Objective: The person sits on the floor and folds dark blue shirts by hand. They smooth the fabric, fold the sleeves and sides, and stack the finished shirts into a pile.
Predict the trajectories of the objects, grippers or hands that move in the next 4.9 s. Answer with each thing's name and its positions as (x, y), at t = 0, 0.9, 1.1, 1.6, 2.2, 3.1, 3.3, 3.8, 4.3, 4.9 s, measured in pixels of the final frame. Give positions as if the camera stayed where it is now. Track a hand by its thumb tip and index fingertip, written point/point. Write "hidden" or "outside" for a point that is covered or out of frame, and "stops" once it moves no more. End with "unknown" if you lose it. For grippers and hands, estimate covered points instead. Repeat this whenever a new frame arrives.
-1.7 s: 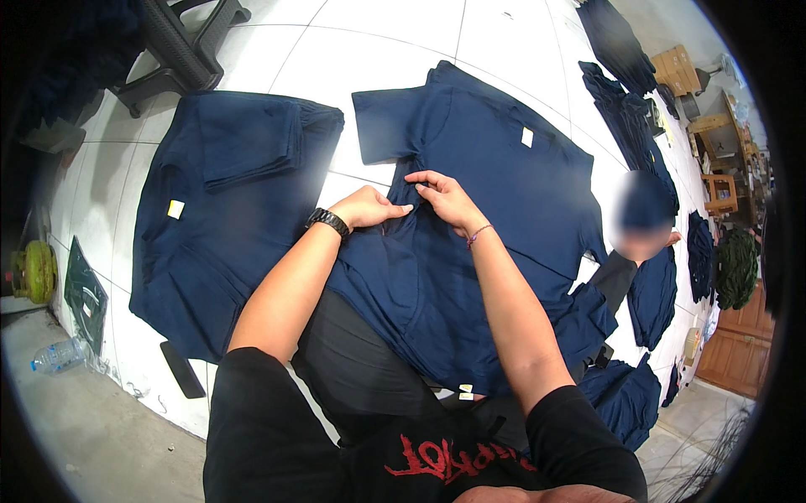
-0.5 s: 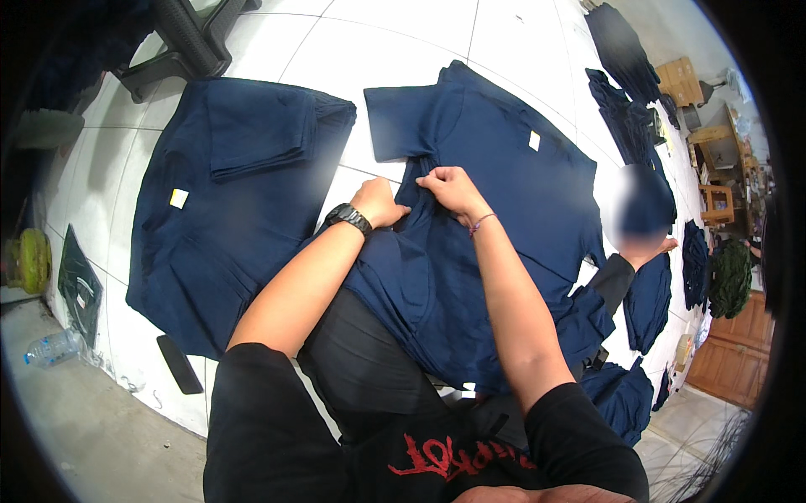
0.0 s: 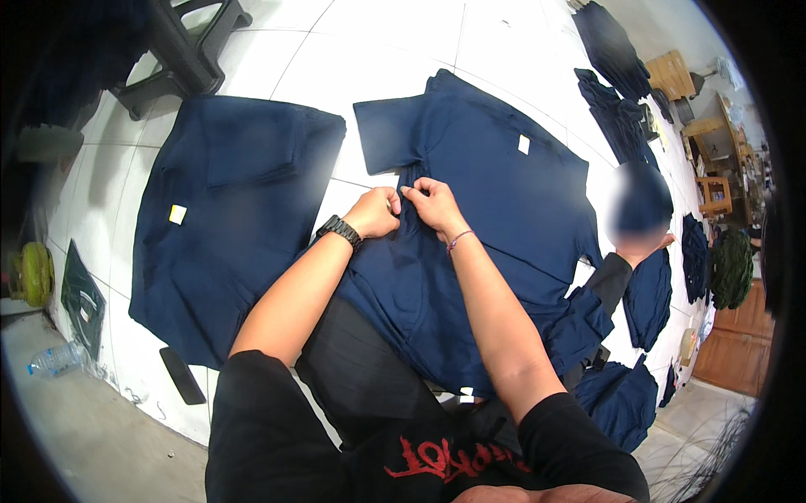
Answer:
left hand: (393, 224)/(394, 215) (394, 224)/(380, 225) (383, 221)/(374, 213) (411, 225)/(386, 230) (388, 229)/(373, 227) (384, 208)/(385, 198) (405, 196)/(413, 188) (387, 205)/(385, 190) (419, 161)/(407, 130) (389, 147)/(374, 119)
right hand: (403, 188)/(412, 199) (415, 187)/(407, 174) (415, 188)/(408, 172) (414, 182)/(408, 170) (401, 190)/(400, 175) (391, 202)/(392, 188) (408, 210)/(405, 202) (562, 260)/(562, 266) (596, 241)/(598, 249) (593, 246)/(598, 244)

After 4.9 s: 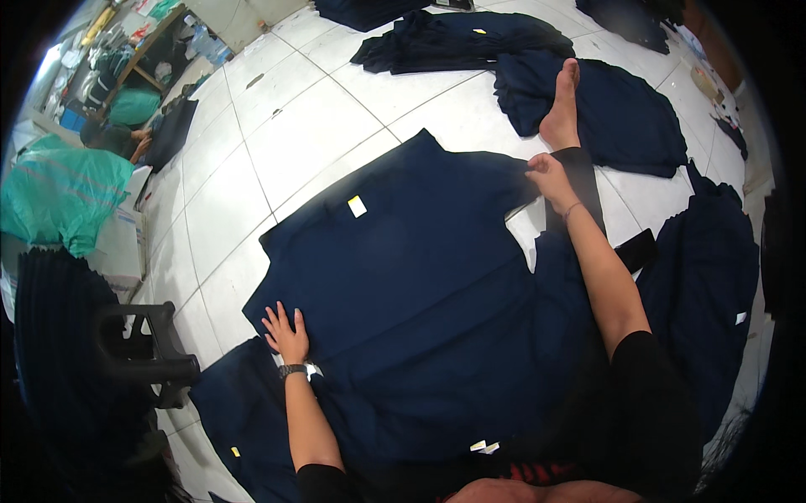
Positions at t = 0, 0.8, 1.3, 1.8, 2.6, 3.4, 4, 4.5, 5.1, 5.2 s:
left hand: (300, 312)/(277, 303) (314, 312)/(295, 296) (320, 310)/(287, 299) unknown
right hand: (525, 171)/(527, 163) (520, 177)/(510, 144) (513, 171)/(513, 160) (506, 176)/(513, 154) (400, 190)/(400, 165) (484, 272)/(489, 264) (511, 257)/(522, 249) (518, 241)/(524, 235) (509, 254)/(507, 243) (507, 254)/(507, 243)

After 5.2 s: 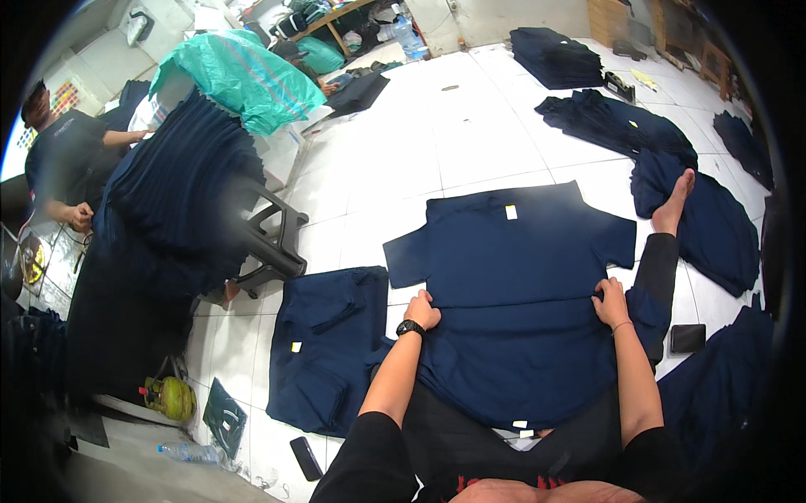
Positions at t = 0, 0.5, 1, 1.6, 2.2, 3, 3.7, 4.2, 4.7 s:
left hand: (432, 309)/(426, 298) (426, 310)/(419, 296) (443, 311)/(442, 299) (428, 313)/(416, 308) (448, 308)/(447, 301) (468, 325)/(474, 308) (418, 311)/(409, 310) (452, 389)/(449, 380) (446, 401)/(444, 386)
right hand: (597, 299)/(600, 289) (594, 297)/(599, 291) (593, 299)/(596, 290) (595, 295)/(602, 290) (596, 297)/(598, 289) (544, 316)/(539, 302) (597, 315)/(600, 312) (586, 410)/(587, 395) (595, 351)/(600, 350)

